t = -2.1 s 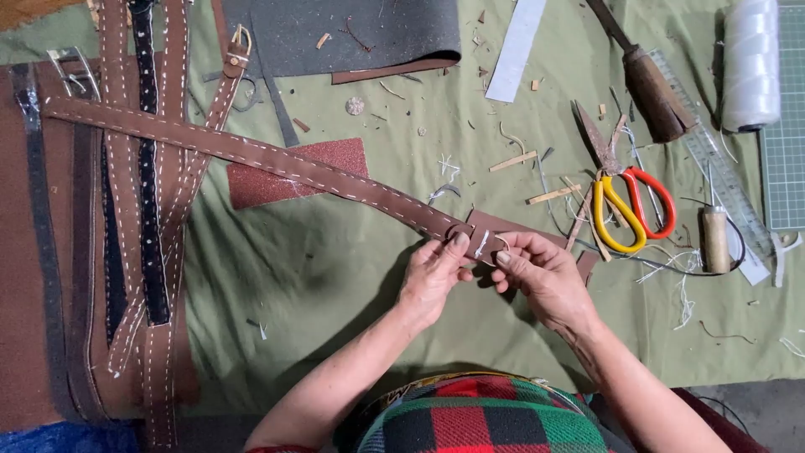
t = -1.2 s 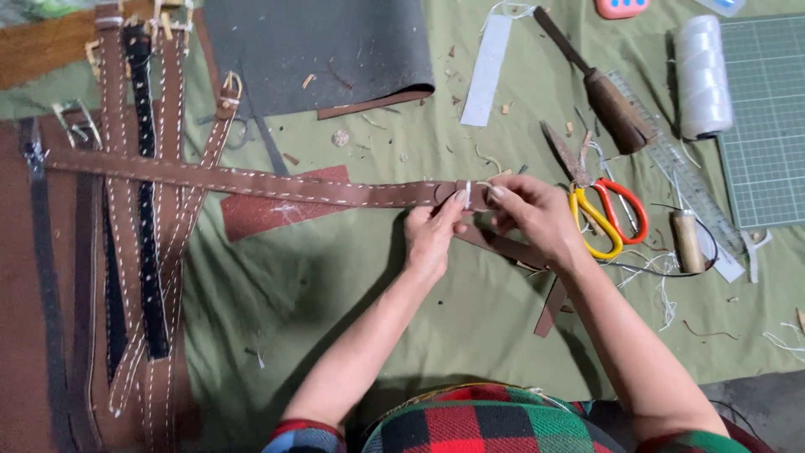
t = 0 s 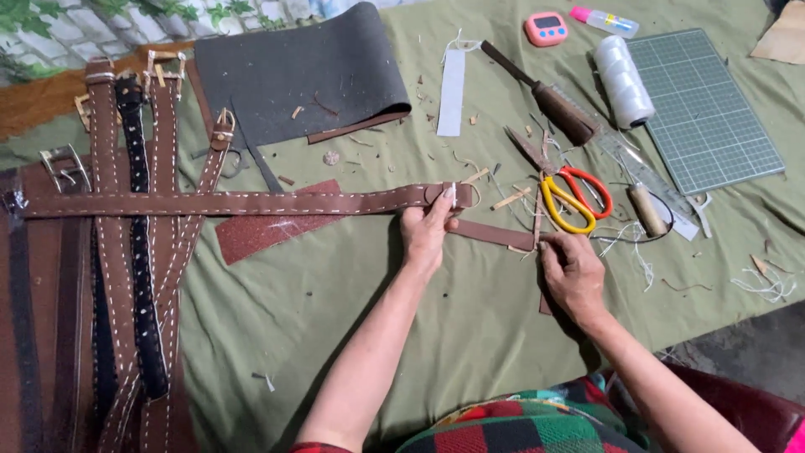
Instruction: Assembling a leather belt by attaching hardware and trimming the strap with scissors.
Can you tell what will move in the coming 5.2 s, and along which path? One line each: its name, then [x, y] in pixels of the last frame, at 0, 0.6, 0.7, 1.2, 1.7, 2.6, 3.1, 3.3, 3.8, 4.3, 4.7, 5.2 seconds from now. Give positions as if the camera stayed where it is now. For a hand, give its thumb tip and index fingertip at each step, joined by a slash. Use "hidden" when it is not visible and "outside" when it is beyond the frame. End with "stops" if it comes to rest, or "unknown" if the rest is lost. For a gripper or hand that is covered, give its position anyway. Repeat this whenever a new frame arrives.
brown leather belt with white stitching and ring buckle: [252, 204] [259, 195] [259, 196] [265, 196] [260, 200] [275, 191] [281, 190] [283, 191] [284, 188] [285, 189] [278, 194] [277, 192]
scissors with yellow and red handles: [550, 174] [550, 174] [550, 174] [550, 174] [554, 172] [544, 204] [526, 178] [512, 173] [506, 171] [507, 171] [516, 197] [558, 252]
left hand: [457, 188]/[451, 192] [451, 188]/[447, 190] [451, 191]/[446, 191] [453, 191]/[449, 193] [454, 194]/[451, 197] [452, 191]/[449, 184] [455, 193]/[451, 183] [456, 196]/[452, 185] [461, 197]/[456, 187] [473, 208]/[457, 187] stops
right hand: [543, 245]/[544, 238] [545, 237]/[546, 231] [545, 239]/[546, 232] [544, 240]/[546, 233] [586, 217]/[590, 193] [555, 267]/[542, 219] [502, 213]/[513, 181] [486, 207]/[495, 178] [482, 208]/[490, 176] [483, 208]/[491, 175] [515, 226]/[511, 196] [565, 286]/[550, 261]

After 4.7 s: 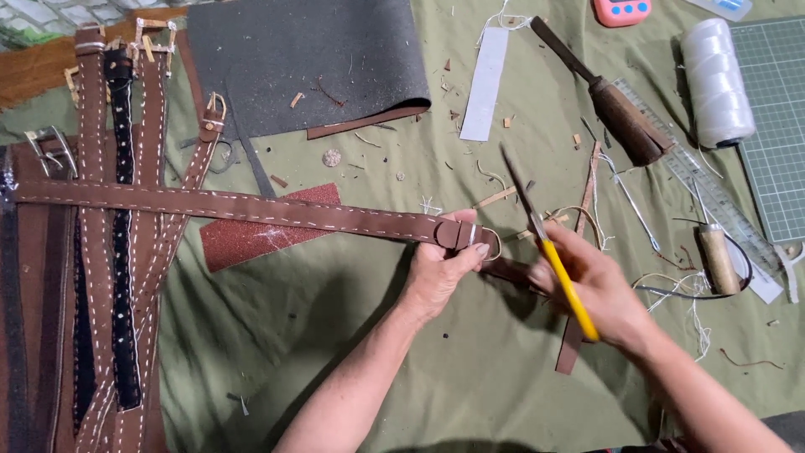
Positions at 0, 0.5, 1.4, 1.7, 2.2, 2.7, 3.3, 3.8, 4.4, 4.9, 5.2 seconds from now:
scissors with yellow and red handles: [543, 239] [586, 317] [583, 311] stops
left hand: [486, 247]/[473, 212] [483, 249]/[474, 214] [470, 238]/[478, 215] [477, 245]/[479, 217] [483, 251]/[479, 215] [484, 254]/[481, 216] stops
right hand: [537, 273]/[538, 234] [589, 357]/[576, 316] [587, 344]/[571, 304] [586, 343]/[571, 310] [589, 346]/[569, 312] [587, 345]/[572, 327] [592, 336]/[561, 302] [592, 338]/[567, 303] [586, 341]/[568, 320] [578, 340]/[558, 324] [576, 325]/[540, 298]

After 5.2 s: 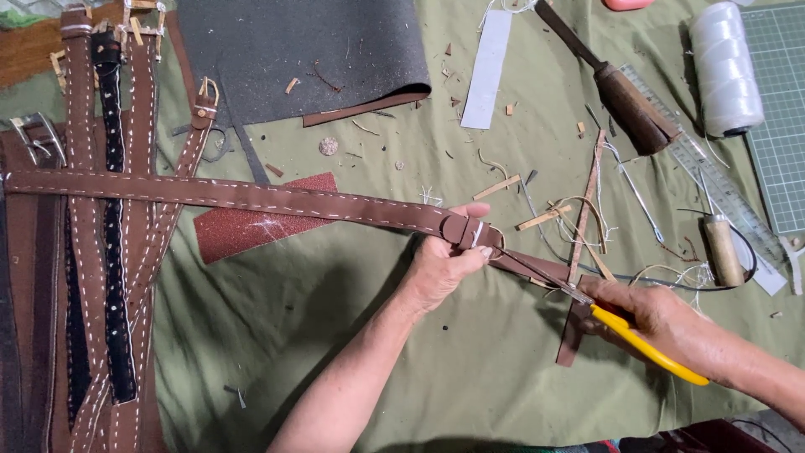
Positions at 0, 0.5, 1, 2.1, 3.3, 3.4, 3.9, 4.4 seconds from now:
scissors with yellow and red handles: [586, 301] [589, 304] [577, 328] [575, 338] [562, 350] [561, 351] [562, 350] [571, 363]
left hand: [487, 249]/[487, 211] [480, 262]/[475, 263] [560, 311]/[567, 302] [563, 316]/[566, 313] [580, 318]/[589, 335] [580, 320]/[588, 336] [578, 319]/[583, 339] [476, 306]/[469, 313]
right hand: [579, 318]/[543, 291] [574, 310]/[529, 278] [576, 349]/[565, 343] [575, 354]/[547, 313] [580, 360]/[559, 336] [579, 360]/[557, 331] [579, 372]/[557, 351] [570, 384]/[568, 385]

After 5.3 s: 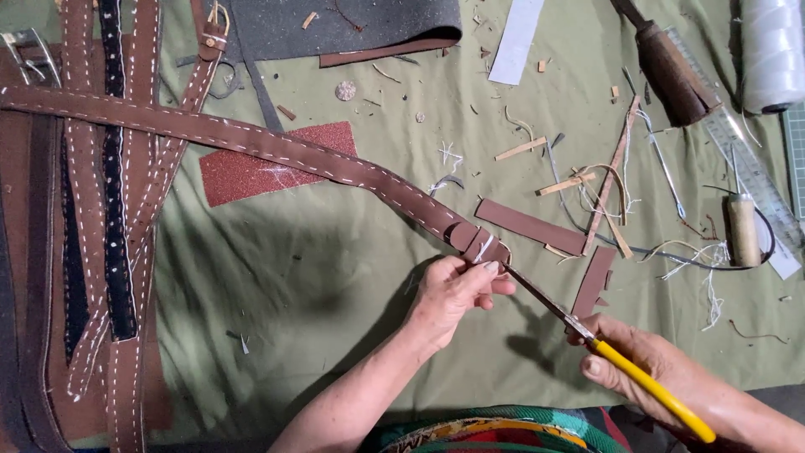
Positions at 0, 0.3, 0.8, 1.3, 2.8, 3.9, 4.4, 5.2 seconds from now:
left hand: [498, 265]/[496, 272] [499, 265]/[495, 270] [499, 266]/[498, 272] [523, 296]/[520, 301] [549, 296]/[549, 304] [494, 275]/[485, 287] [495, 276]/[473, 294] [494, 278]/[494, 283]
right hand: [584, 365]/[588, 363] [573, 364]/[574, 339] [571, 356]/[568, 339] [568, 362]/[577, 362] [578, 359]/[579, 351] [567, 367]/[572, 367] stops

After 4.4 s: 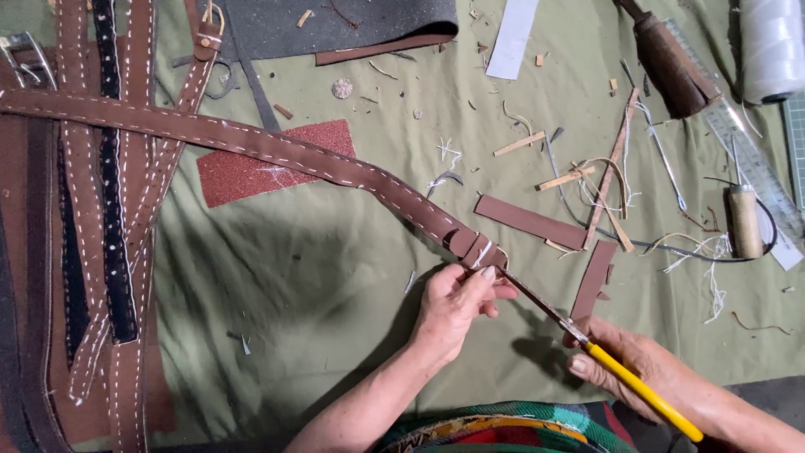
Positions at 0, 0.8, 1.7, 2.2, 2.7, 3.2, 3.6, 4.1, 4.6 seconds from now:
scissors with yellow and red handles: [579, 336] [580, 334] [568, 341] [568, 338] [566, 336] [578, 354] stops
left hand: [494, 272]/[473, 290] [494, 274]/[494, 279] [547, 304]/[550, 309] [548, 303]/[550, 310] [547, 297]/[549, 305] [490, 293]/[481, 305] stops
right hand: [573, 362]/[573, 365] [568, 360]/[579, 365] [560, 362]/[537, 342] [558, 359]/[542, 339] [550, 352]/[536, 348] [570, 376]/[577, 378] [565, 384]/[563, 372] [562, 384]/[560, 368] [560, 384]/[555, 364]

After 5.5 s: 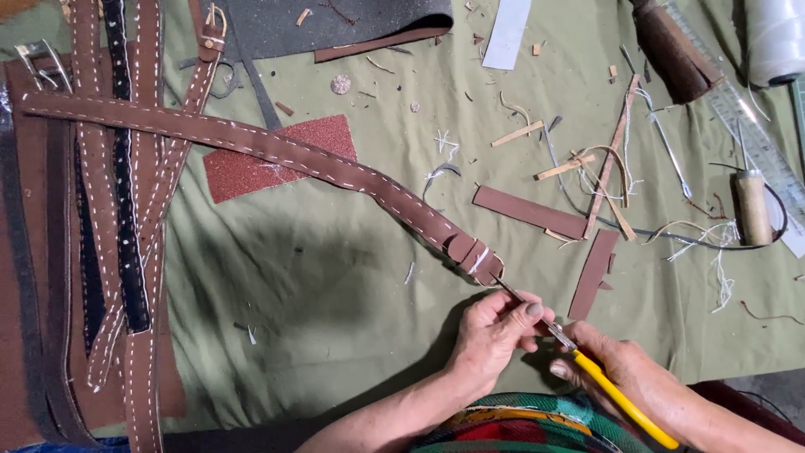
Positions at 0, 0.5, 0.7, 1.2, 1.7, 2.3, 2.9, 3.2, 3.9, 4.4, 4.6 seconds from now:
scissors with yellow and red handles: [567, 345] [565, 344] [562, 344] [564, 340] [562, 339] [564, 340] [568, 341] [585, 350] [517, 295] [490, 304] [490, 305]
left hand: [541, 308]/[538, 304] [539, 305]/[536, 305] [539, 302]/[535, 303] [470, 298]/[462, 286] [488, 293]/[466, 260] [492, 284]/[480, 262] [493, 283]/[480, 263] [490, 283]/[478, 262] [486, 298]/[475, 269] [496, 303]/[473, 265] [497, 303]/[474, 265]
right hand: [556, 366]/[553, 363] [559, 365]/[548, 357] [551, 362]/[562, 364] [551, 359]/[562, 364] [548, 363]/[555, 365] [549, 364]/[567, 373] [564, 378]/[553, 361] [576, 389]/[565, 363] [526, 292]/[504, 265] [494, 298]/[470, 270] [497, 296]/[471, 271]

